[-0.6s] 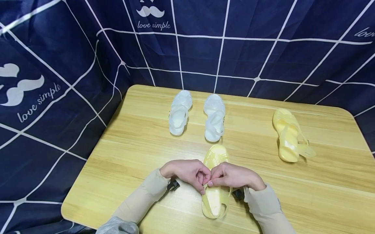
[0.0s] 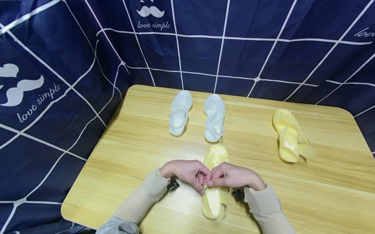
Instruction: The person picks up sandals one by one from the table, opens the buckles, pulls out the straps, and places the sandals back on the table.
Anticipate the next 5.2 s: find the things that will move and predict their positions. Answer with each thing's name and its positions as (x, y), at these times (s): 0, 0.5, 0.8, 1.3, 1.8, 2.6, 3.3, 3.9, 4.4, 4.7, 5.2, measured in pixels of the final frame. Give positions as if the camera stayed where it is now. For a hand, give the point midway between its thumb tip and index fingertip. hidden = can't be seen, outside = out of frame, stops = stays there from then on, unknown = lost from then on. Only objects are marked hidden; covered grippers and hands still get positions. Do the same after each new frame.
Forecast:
left hand: (208, 191) (208, 190) (208, 190) (208, 190) (207, 190) (208, 189) (209, 187) (209, 187) (210, 184) (211, 179) (212, 177)
right hand: (223, 188) (222, 188) (223, 188) (223, 187) (224, 186) (225, 180) (223, 184) (222, 180) (224, 173) (226, 175) (227, 177)

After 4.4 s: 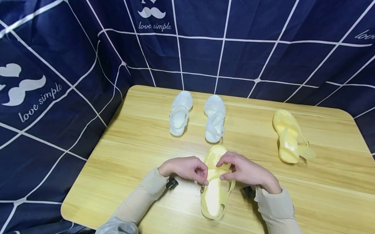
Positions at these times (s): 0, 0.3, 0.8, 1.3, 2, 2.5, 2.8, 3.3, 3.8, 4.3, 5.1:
yellow jelly sandal: (214, 182) (214, 182) (214, 182) (214, 182) (215, 182) (216, 183) (226, 178) (243, 165) (245, 160) (245, 138) (246, 128)
left hand: (210, 184) (211, 180) (212, 177) (212, 177) (213, 164) (215, 165) (221, 164) (236, 170) (248, 169) (245, 143) (247, 132)
right hand: (224, 174) (226, 176) (227, 178) (226, 177) (230, 162) (236, 161) (242, 157) (258, 148) (256, 150) (265, 135) (268, 132)

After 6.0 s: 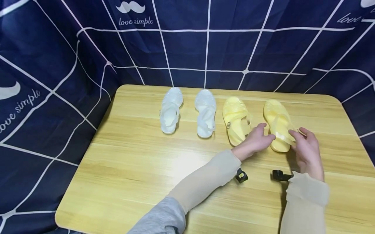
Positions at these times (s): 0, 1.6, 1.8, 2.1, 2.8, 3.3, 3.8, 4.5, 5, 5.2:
yellow jelly sandal: (279, 125) (283, 126) (266, 131) (234, 148) (216, 179) stops
left hand: (278, 129) (281, 136) (266, 145) (232, 164) (212, 187) (215, 186) (228, 197) (230, 199) (232, 198) (232, 197)

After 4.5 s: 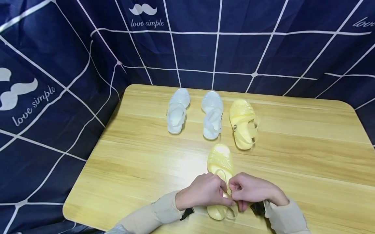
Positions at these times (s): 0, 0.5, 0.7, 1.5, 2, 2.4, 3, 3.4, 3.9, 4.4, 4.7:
left hand: (234, 203) (236, 202) (236, 200) (236, 201) (234, 186) (233, 186) (232, 191) (231, 190) (230, 187) (232, 188) (231, 190)

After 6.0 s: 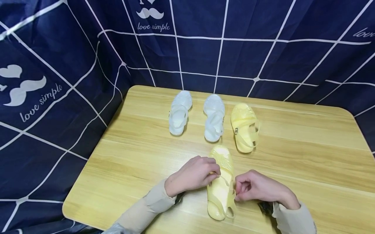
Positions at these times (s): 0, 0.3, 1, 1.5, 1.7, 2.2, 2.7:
yellow jelly sandal: (220, 183) (220, 182) (219, 182) (220, 183) (221, 184) (224, 179) (235, 165)
left hand: (224, 179) (230, 191) (216, 157) (217, 170) (219, 169) (223, 168) (234, 158)
right hand: (245, 200) (244, 198) (240, 172) (236, 170) (237, 170) (242, 168) (256, 154)

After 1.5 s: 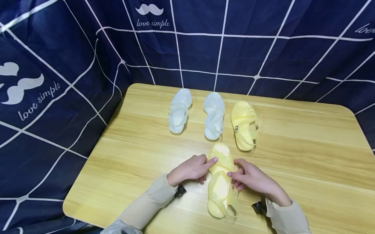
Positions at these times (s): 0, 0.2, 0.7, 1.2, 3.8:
yellow jelly sandal: (220, 181) (221, 182) (225, 177) (236, 162) (276, 139)
left hand: (218, 168) (220, 167) (224, 166) (234, 156) (284, 154)
right hand: (237, 168) (237, 168) (242, 166) (257, 152) (299, 146)

